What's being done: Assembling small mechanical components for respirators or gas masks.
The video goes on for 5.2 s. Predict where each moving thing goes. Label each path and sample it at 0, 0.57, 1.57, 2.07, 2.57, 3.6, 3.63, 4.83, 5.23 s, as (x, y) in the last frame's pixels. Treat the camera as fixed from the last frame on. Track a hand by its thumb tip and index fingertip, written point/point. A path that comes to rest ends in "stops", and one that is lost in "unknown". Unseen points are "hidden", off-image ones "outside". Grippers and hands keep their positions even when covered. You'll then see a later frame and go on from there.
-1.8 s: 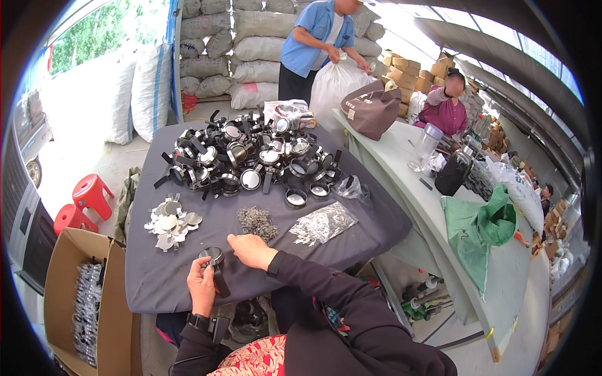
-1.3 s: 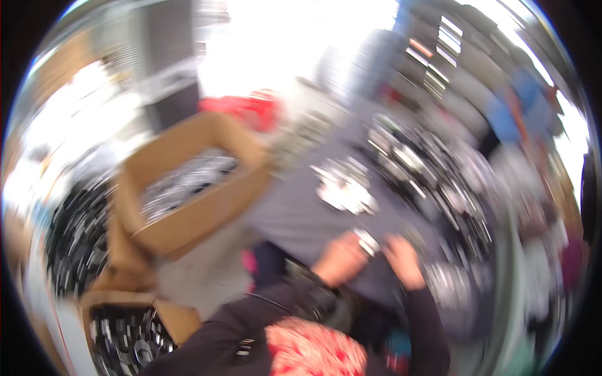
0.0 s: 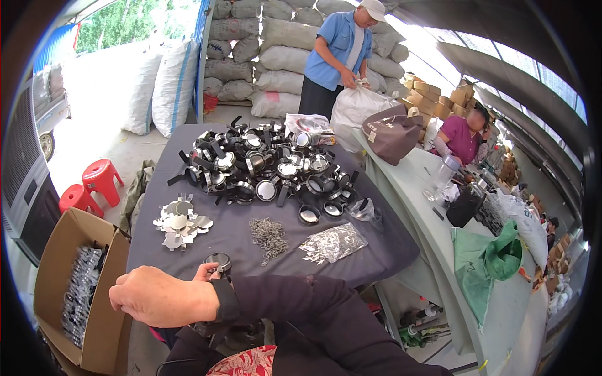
round black and metal cap with strap: (219, 263) (205, 268) (212, 266) (216, 264) (223, 263) (217, 268) (215, 266) stops
left hand: (217, 276)/(214, 266) (209, 280)/(205, 266) (214, 289)/(207, 280) (215, 276)/(215, 268) (225, 277)/(224, 268) (217, 275)/(216, 267) (216, 276)/(215, 268) (218, 272)/(220, 266) (216, 270)/(218, 264)

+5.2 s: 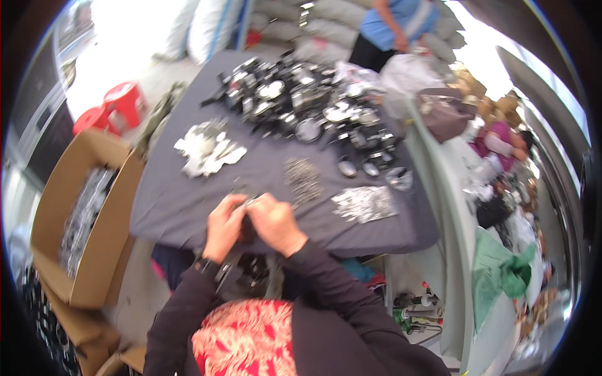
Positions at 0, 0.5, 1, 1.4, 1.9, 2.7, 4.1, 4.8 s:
round black and metal cap with strap: (246, 198) (243, 198) (243, 199) (242, 198) (242, 199) (267, 193) (252, 201) (254, 198)
left hand: (244, 206)/(247, 200) (240, 209)/(244, 202) (244, 213)/(245, 203) (243, 213)/(245, 203) (243, 212)/(244, 204) (270, 203)/(268, 194) (251, 213)/(251, 206) (253, 209)/(254, 201)
right hand: (254, 212)/(253, 211) (248, 211)/(250, 209) (248, 208)/(251, 207) (248, 210)/(249, 206) (245, 210)/(249, 208) (271, 202)/(270, 202) (306, 198)/(306, 199) (283, 180)/(279, 177)

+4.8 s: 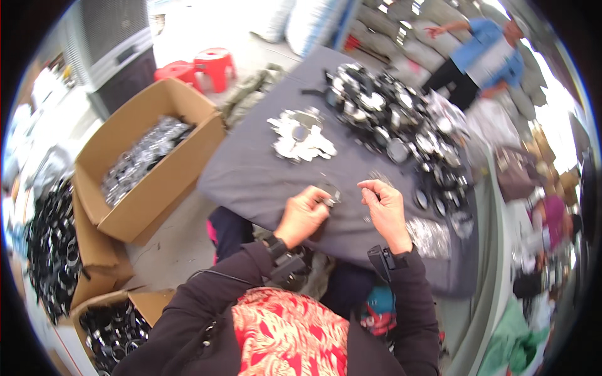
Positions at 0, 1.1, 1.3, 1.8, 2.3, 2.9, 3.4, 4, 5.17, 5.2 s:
left hand: (323, 207)/(327, 199) (331, 212)/(330, 205) (333, 211)/(335, 198) (334, 229)/(334, 223) (345, 206)/(341, 205) (331, 219)/(334, 210) (317, 204)/(318, 199) (312, 204)/(314, 198) (314, 200)/(317, 194) (314, 200)/(317, 193)
right hand: (364, 189)/(360, 185) (236, 124)/(222, 106) (240, 97)/(229, 78) (251, 96)/(247, 86) (139, 130)/(110, 105) (239, 194)/(220, 175) (341, 275)/(335, 274) (361, 300)/(357, 303) (388, 217)/(386, 214) (392, 216)/(390, 213)

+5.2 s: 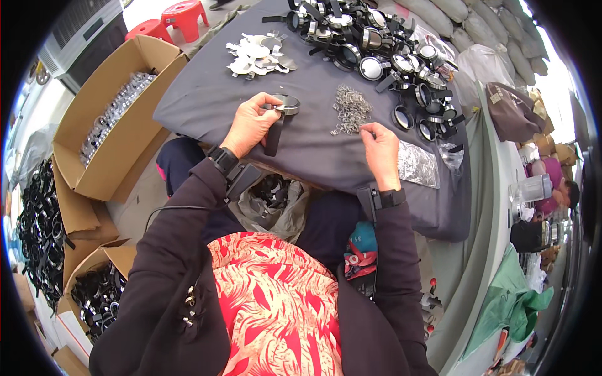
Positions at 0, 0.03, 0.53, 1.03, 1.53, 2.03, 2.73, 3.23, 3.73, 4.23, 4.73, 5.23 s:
round black and metal cap with strap: (285, 106) (285, 104) (278, 94) (293, 108) (289, 105) (287, 105) (286, 106) (288, 102) (281, 113) (291, 112) (288, 108) (288, 106)
left hand: (279, 111)/(282, 105) (279, 111)/(282, 104) (271, 102)/(275, 94) (290, 117)/(293, 111) (284, 115)/(287, 109) (282, 114)/(284, 108) (280, 115)/(283, 108) (281, 112)/(284, 105) (275, 126)/(282, 118) (283, 121)/(281, 116) (282, 114)/(278, 115) (275, 108)/(270, 109)
right hand: (366, 130)/(364, 128) (370, 130)/(368, 127) (380, 149)/(380, 148) (383, 151)/(386, 149) (364, 137)/(365, 137) (300, 113)/(301, 113) (298, 112)/(298, 114) (295, 113)/(296, 116) (290, 125)/(298, 122) (296, 126)/(302, 117) (288, 121)/(297, 114) (315, 122)/(312, 112)

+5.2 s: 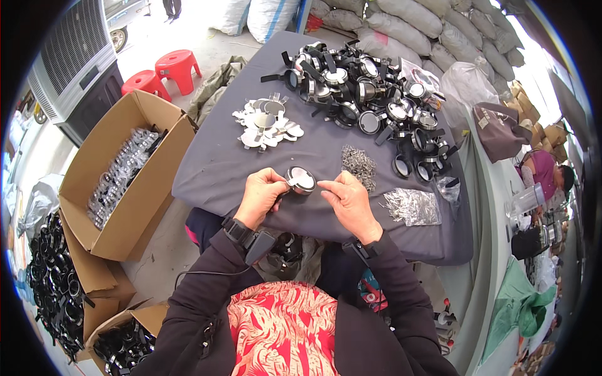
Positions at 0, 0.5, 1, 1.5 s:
left hand: (288, 183)/(284, 184) (294, 187)/(290, 188) (296, 200)/(286, 192) (294, 191)/(286, 181)
right hand: (327, 194)/(323, 185) (304, 190)/(304, 183) (303, 195)/(304, 186) (298, 183)/(296, 177)

